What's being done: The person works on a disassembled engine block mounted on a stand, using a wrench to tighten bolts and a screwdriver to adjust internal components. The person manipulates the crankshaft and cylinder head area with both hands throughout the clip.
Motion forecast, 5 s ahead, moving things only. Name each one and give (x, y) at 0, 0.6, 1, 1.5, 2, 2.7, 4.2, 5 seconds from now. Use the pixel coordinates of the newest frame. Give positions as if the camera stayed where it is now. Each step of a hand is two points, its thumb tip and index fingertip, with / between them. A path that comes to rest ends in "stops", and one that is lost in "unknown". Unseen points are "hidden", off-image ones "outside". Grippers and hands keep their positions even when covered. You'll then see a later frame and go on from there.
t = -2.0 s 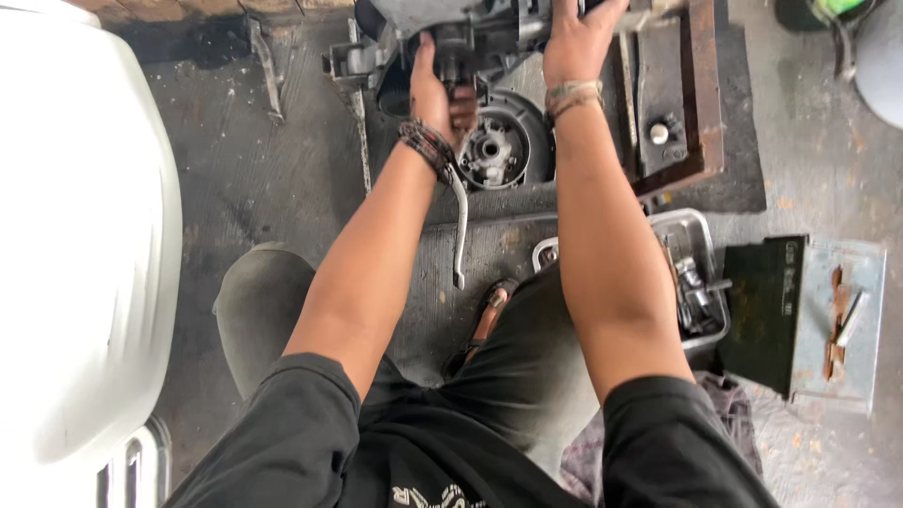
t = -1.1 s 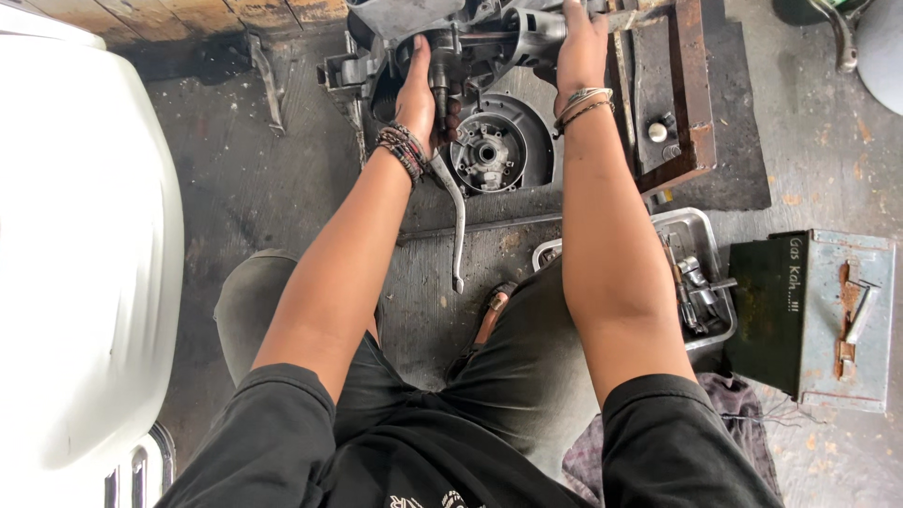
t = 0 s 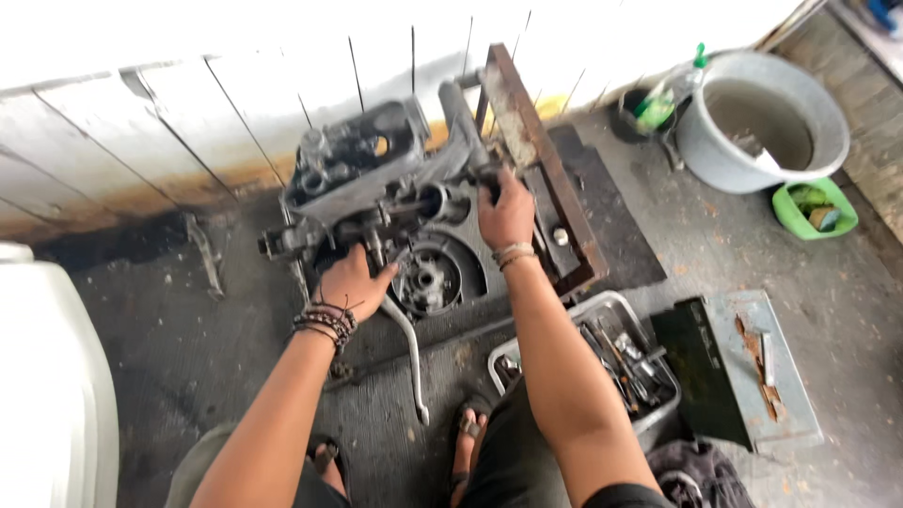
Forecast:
left hand: (402, 266)/(366, 256) (396, 287)/(358, 260) (399, 292)/(363, 278) stops
right hand: (483, 189)/(487, 180) (480, 193)/(476, 178) (484, 192)/(495, 197) (498, 190)/(491, 165) (498, 207)/(500, 196) (499, 192)/(493, 175) (487, 214)/(494, 210) (486, 189)/(475, 180)

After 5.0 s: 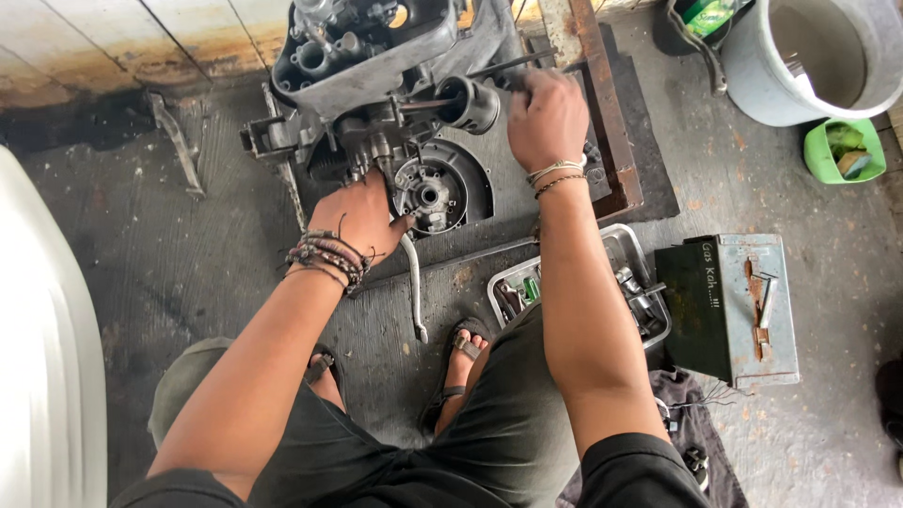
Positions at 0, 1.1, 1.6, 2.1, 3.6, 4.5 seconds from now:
metal stud bolt with round extractor tool: (522, 76) (544, 90) (550, 79) (554, 78) (558, 64) (554, 64)
left hand: (412, 217)/(372, 193) (499, 172)/(467, 147) (538, 71)/(533, 71) (540, 72)/(525, 72) (540, 63)/(541, 65) (534, 63)/(541, 62)
right hand: (525, 91)/(512, 79) (545, 104)/(536, 93) (549, 98)/(537, 84) (548, 81)/(546, 82) (553, 61)/(546, 83) (551, 67)/(543, 90)

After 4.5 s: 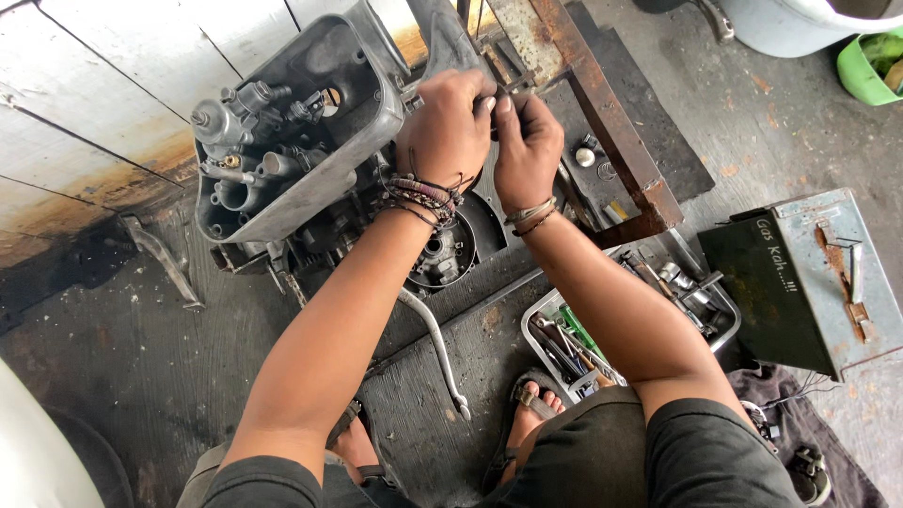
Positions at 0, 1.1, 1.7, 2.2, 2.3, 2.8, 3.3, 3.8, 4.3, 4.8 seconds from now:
left hand: (482, 98)/(490, 95) (487, 101)/(498, 97) (486, 95)/(502, 88) (485, 96)/(488, 103) (484, 98)/(480, 108) (486, 96)/(472, 101) (485, 93)/(473, 84) (485, 99)/(482, 89) stops

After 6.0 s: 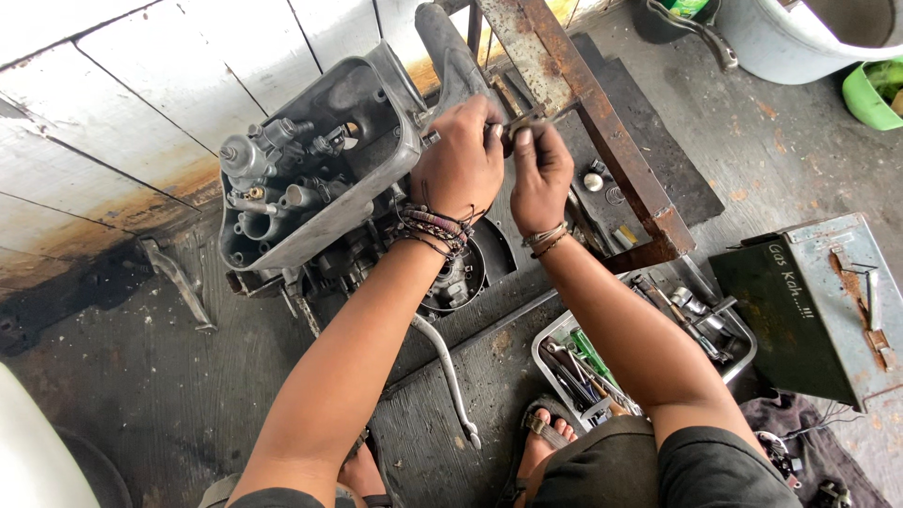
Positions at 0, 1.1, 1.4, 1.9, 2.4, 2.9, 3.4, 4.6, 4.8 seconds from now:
right hand: (524, 126)/(509, 140) (523, 129)/(516, 145) (515, 133)/(514, 156) (518, 128)/(523, 154) (522, 126)/(525, 155) (503, 141)/(503, 164) (507, 133)/(512, 161) (517, 130)/(513, 153) (526, 122)/(520, 147)

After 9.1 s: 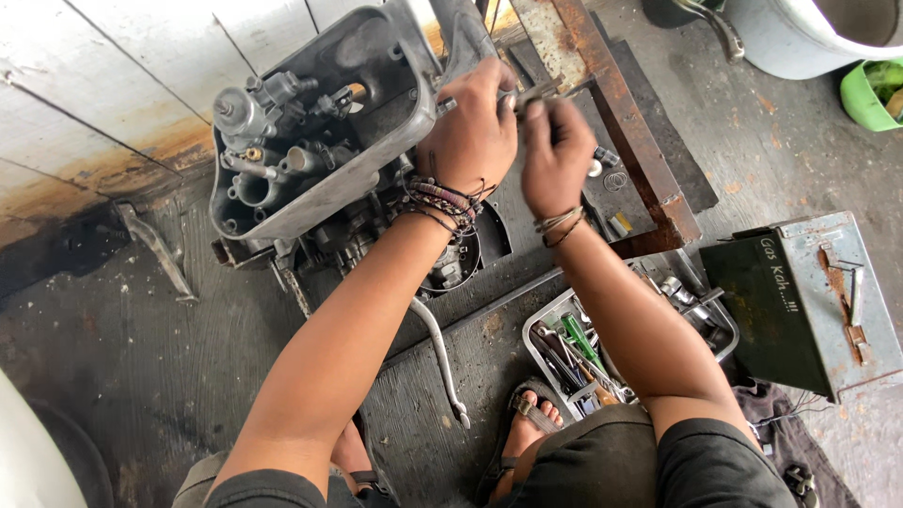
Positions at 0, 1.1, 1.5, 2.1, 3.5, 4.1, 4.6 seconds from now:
right hand: (535, 106)/(528, 121) (521, 114)/(524, 140) (542, 107)/(540, 136) (546, 105)/(544, 130) (531, 112)/(528, 132) (548, 102)/(545, 131) (544, 109)/(541, 141)

